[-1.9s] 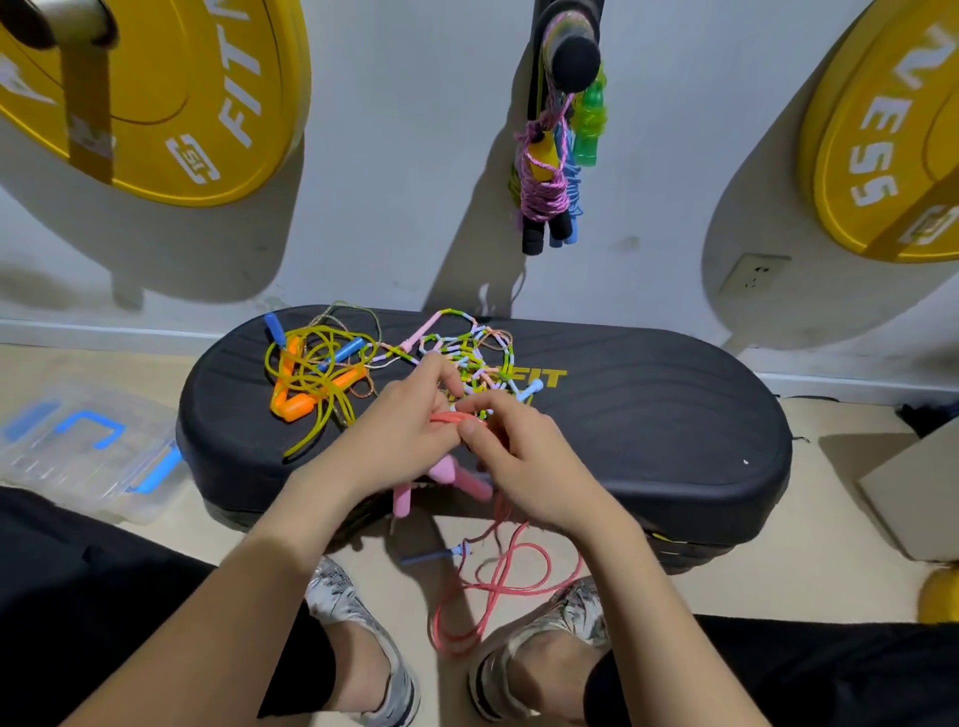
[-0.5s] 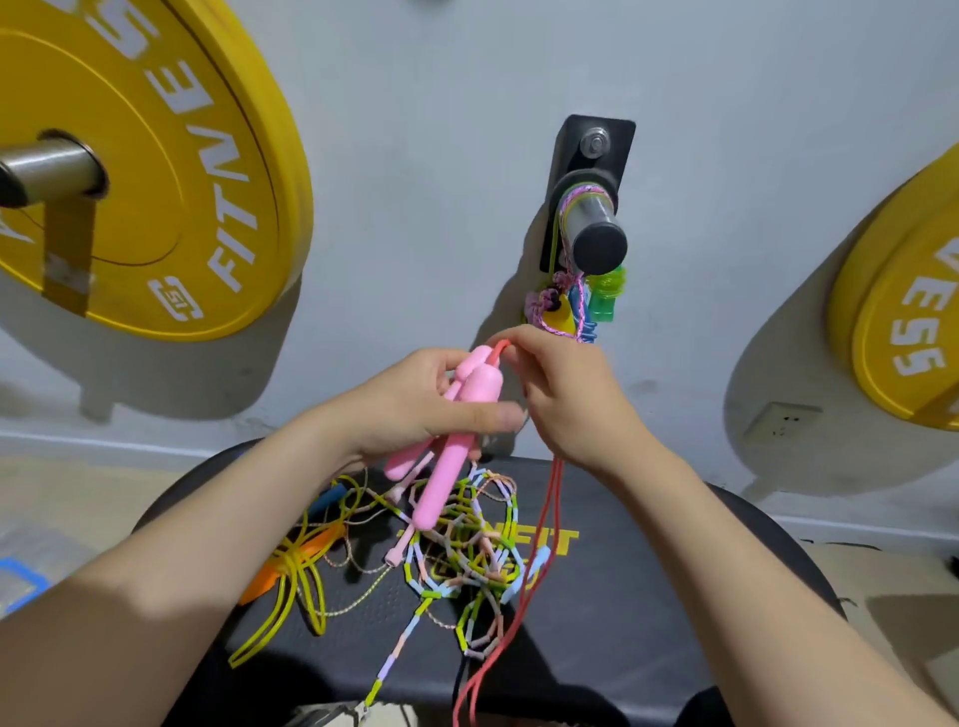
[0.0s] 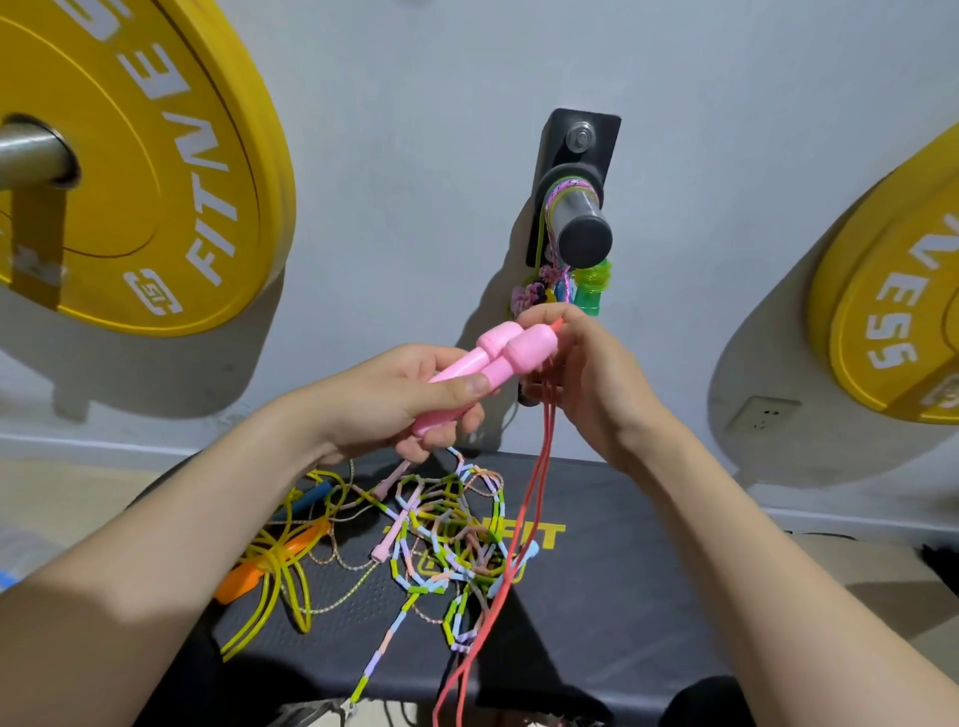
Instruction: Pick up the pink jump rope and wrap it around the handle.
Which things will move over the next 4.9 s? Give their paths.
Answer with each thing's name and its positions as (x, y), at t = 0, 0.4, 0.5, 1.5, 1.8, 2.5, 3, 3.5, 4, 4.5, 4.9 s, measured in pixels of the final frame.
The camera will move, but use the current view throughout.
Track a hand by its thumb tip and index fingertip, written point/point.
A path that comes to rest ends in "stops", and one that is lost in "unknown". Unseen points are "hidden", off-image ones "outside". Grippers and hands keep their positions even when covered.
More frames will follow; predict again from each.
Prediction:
pink-handled jump rope with red cord: (491, 372) (489, 380) (491, 380) (423, 343) (463, 415) (505, 410) (452, 390) (489, 447) (466, 397) (486, 395) (477, 416)
left hand: (490, 384)/(489, 396) (493, 399)/(488, 419) (497, 419)/(496, 423) (413, 375)/(411, 385) (448, 504)/(437, 443) (489, 427)/(488, 447) (453, 396)/(422, 375) (476, 407)/(444, 447) (449, 385)/(446, 399) (469, 384)/(460, 406) (464, 400)/(468, 415)
right hand: (545, 335)/(517, 331) (541, 318)/(535, 378) (546, 316)/(539, 373) (505, 430)/(516, 442) (462, 456)/(478, 487) (530, 417)/(513, 409) (423, 499)/(471, 515) (510, 365)/(503, 370) (529, 470)/(533, 488) (459, 456)/(478, 459) (491, 395)/(500, 401)

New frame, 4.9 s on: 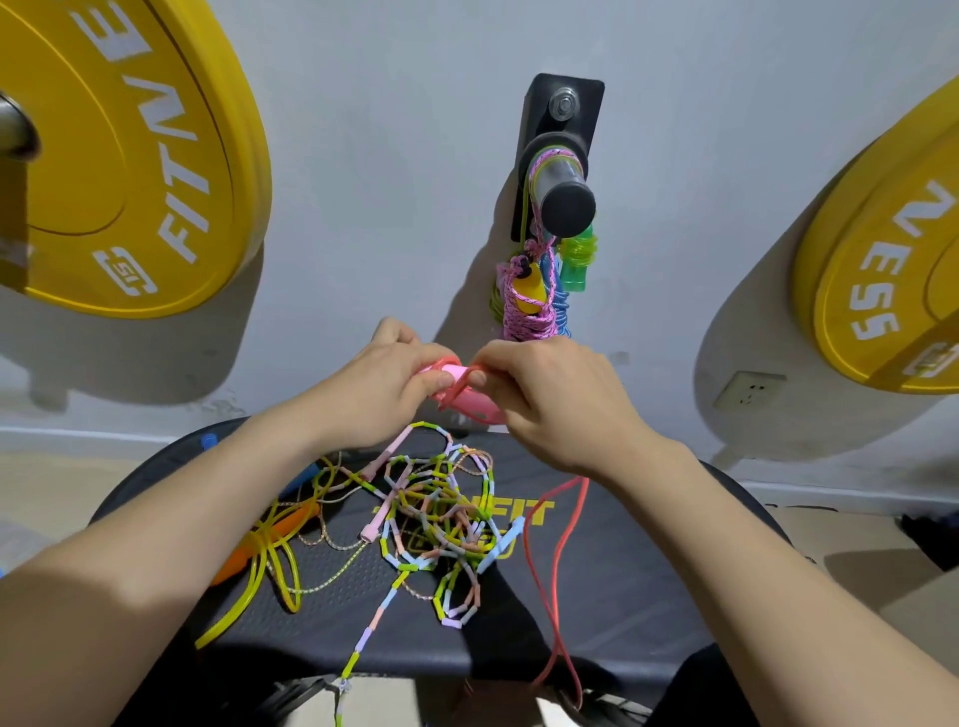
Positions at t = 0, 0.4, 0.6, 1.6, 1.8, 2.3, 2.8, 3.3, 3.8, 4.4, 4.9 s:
pink-handled jump rope with red cord: (462, 390) (490, 430) (498, 384) (476, 419) (485, 394) (499, 433) (469, 322) (426, 361) (491, 376) (457, 439) (483, 341)
left hand: (448, 374)/(453, 390) (463, 405)/(491, 399) (468, 363)/(493, 362) (445, 392)/(477, 385) (448, 367)/(483, 353) (489, 450)/(458, 393) (473, 367)/(481, 327) (421, 395)/(408, 358) (488, 419)/(492, 388) (447, 444)/(456, 424) (485, 384)/(473, 349)
right hand: (474, 366)/(485, 373) (488, 384)/(508, 374) (513, 365)/(507, 358) (462, 376)/(501, 377) (463, 354)/(472, 406) (437, 392)/(487, 432) (487, 362)/(480, 395) (441, 467)/(489, 473) (521, 357)/(523, 378) (445, 410)/(475, 418) (511, 369)/(514, 395)

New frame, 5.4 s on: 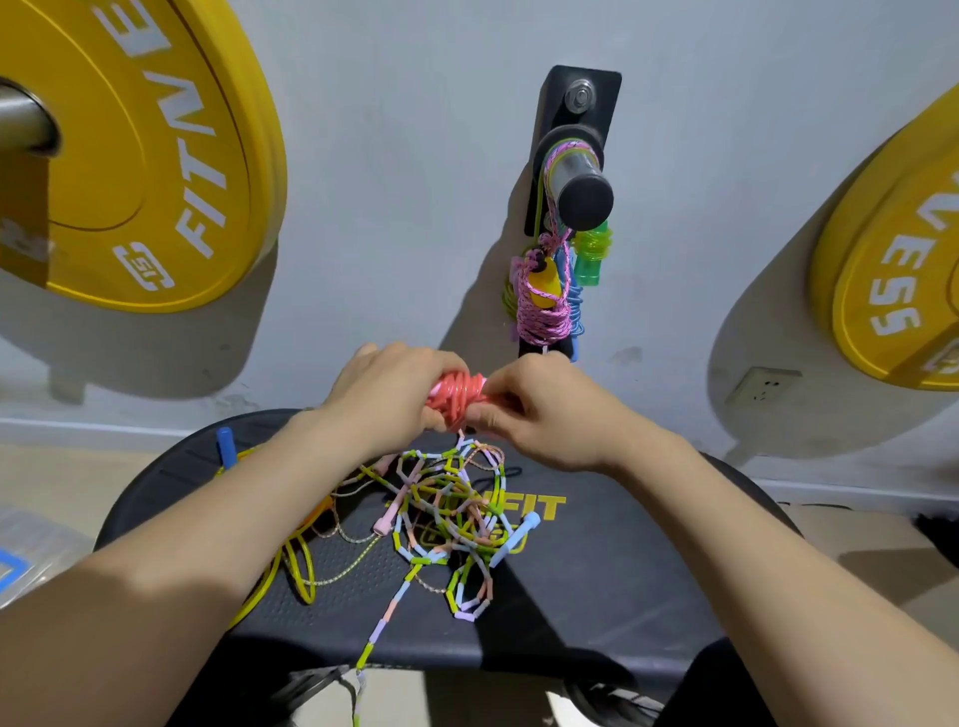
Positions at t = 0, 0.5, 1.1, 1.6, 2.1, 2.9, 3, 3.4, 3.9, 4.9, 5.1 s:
pink-handled jump rope with red cord: (458, 396) (509, 359) (491, 353) (475, 365) (468, 366) (456, 331) (456, 331) (472, 349) (471, 352) (496, 427) (477, 423)
left hand: (452, 419)/(467, 367) (502, 408)/(510, 354) (503, 399)/(470, 340) (485, 330)/(481, 362) (481, 338)/(481, 363) (475, 320)/(448, 333) (475, 319)/(447, 333) (491, 351)/(458, 352) (487, 368)/(462, 352) (515, 383)/(500, 372) (495, 375)/(495, 380)
right hand: (467, 412)/(511, 427) (533, 359)/(516, 356) (505, 340)/(535, 374) (552, 349)/(536, 343) (552, 316)/(531, 333) (508, 321)/(494, 359) (503, 327)/(493, 357) (507, 338)/(513, 337) (491, 349)/(519, 340) (527, 322)/(526, 321) (545, 315)/(545, 318)

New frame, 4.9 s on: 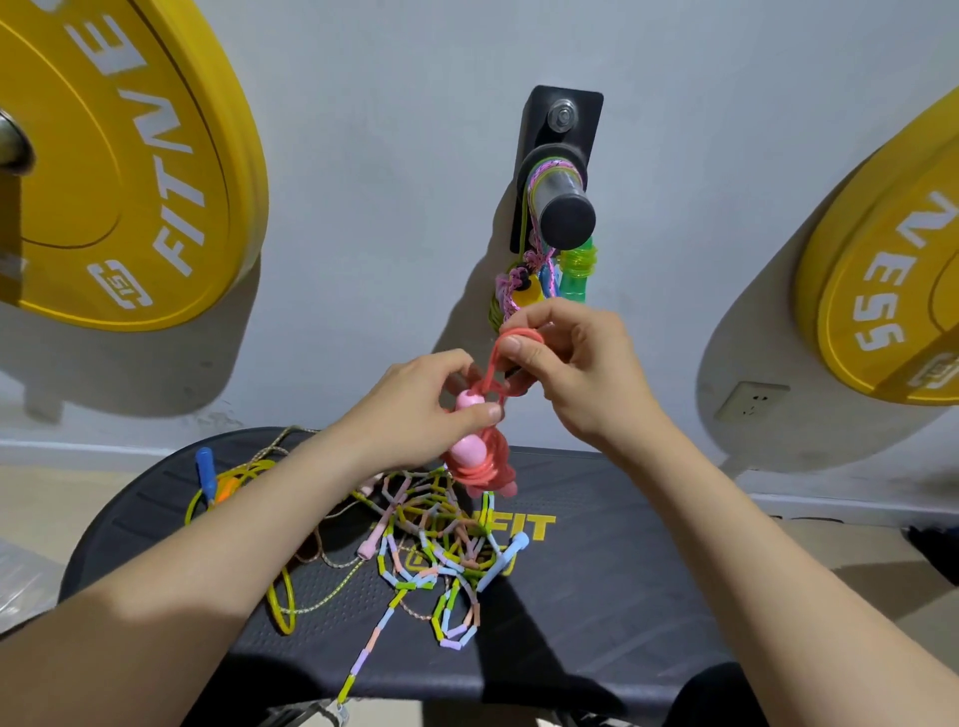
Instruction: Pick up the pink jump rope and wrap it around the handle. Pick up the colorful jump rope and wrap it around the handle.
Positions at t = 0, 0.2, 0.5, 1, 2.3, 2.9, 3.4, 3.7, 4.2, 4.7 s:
pink-handled jump rope with red cord: (479, 450) (460, 446) (465, 442) (495, 442) (621, 353) (591, 270) (620, 238) (597, 252) (592, 292) (592, 292)
left hand: (499, 404)/(484, 392) (479, 395)/(480, 400) (478, 384)/(498, 394) (494, 346)/(495, 365) (513, 234)/(532, 220) (524, 233)/(548, 186) (514, 262)/(540, 169) (523, 255)/(536, 206) (465, 408)/(462, 400) (388, 567)/(380, 523)
right hand: (510, 342)/(508, 342) (528, 335)/(528, 339) (536, 354)/(558, 378) (519, 399)/(536, 401) (626, 220)/(611, 237) (604, 234)/(603, 220) (617, 266)/(607, 189) (601, 280)/(617, 224) (541, 426)/(537, 422) (473, 553)/(471, 532)

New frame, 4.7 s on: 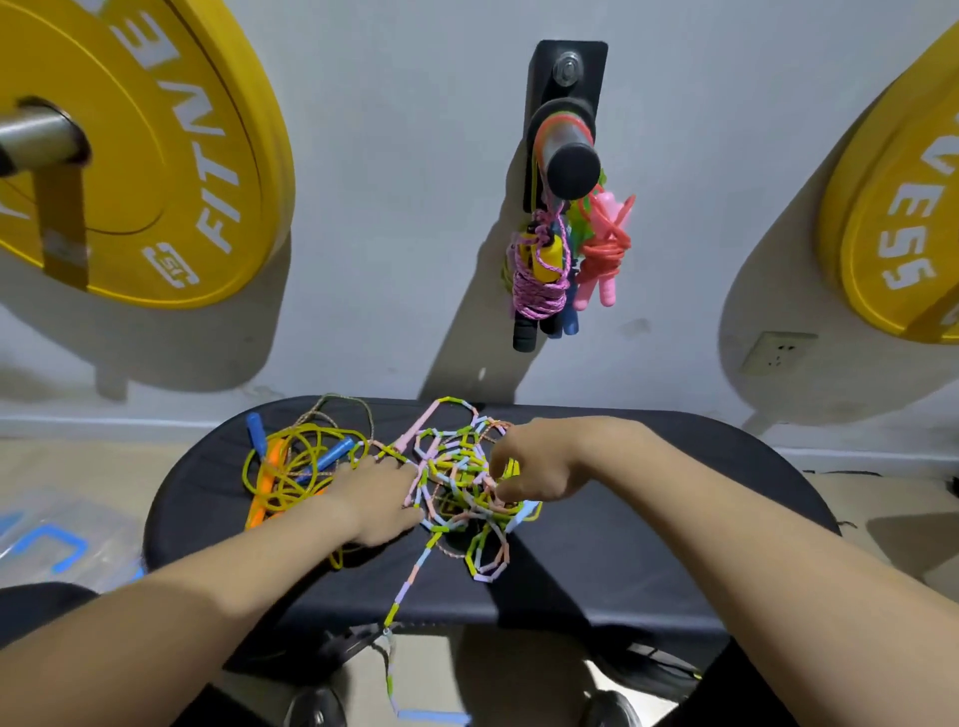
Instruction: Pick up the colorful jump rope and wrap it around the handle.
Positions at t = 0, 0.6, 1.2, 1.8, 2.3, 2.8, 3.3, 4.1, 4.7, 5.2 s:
colorful beaded jump rope with light blue handles: (466, 492) (481, 496) (465, 456) (493, 382) (525, 399) (512, 424) (508, 443) (518, 456) (525, 470) (507, 460)
left hand: (423, 510)/(414, 474) (446, 519)/(433, 509) (445, 386)/(443, 413) (432, 396)/(438, 383) (430, 293)/(455, 295) (432, 414)/(420, 420) (411, 288)/(411, 290) (465, 516)/(454, 489) (472, 527)/(465, 521) (517, 320)/(507, 337)
right hand: (498, 490)/(497, 475) (545, 462)/(540, 462) (461, 403)/(478, 429) (577, 246)/(551, 273) (540, 275)/(529, 310) (528, 286)/(526, 330) (519, 337)/(518, 369) (524, 342)/(522, 332) (567, 365)/(561, 378) (562, 464)/(528, 457)

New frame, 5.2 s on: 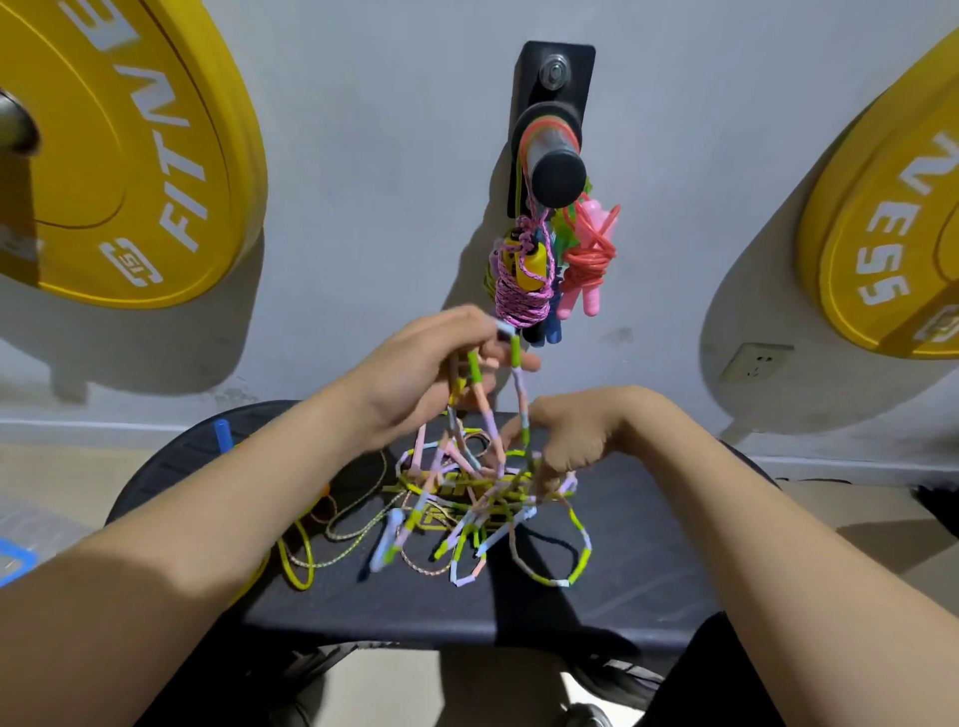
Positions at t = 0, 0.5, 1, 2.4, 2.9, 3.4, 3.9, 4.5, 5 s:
colorful beaded jump rope with light blue handles: (487, 472) (510, 481) (485, 466) (463, 450) (457, 421) (455, 445) (454, 458) (490, 425) (475, 471)
left hand: (498, 333)/(488, 351) (447, 385)/(437, 360) (487, 341)/(496, 365) (455, 320)/(463, 338) (382, 299)/(403, 319) (416, 285)/(428, 302) (414, 246)/(438, 241) (471, 411)/(458, 432) (487, 359)/(494, 384)
right hand: (542, 479)/(507, 471) (546, 260)/(515, 269) (554, 316)/(532, 311) (475, 372)/(484, 394) (544, 337)/(532, 343) (488, 379)/(490, 392) (448, 394)/(431, 401) (593, 245)/(549, 245) (520, 349)/(508, 358)

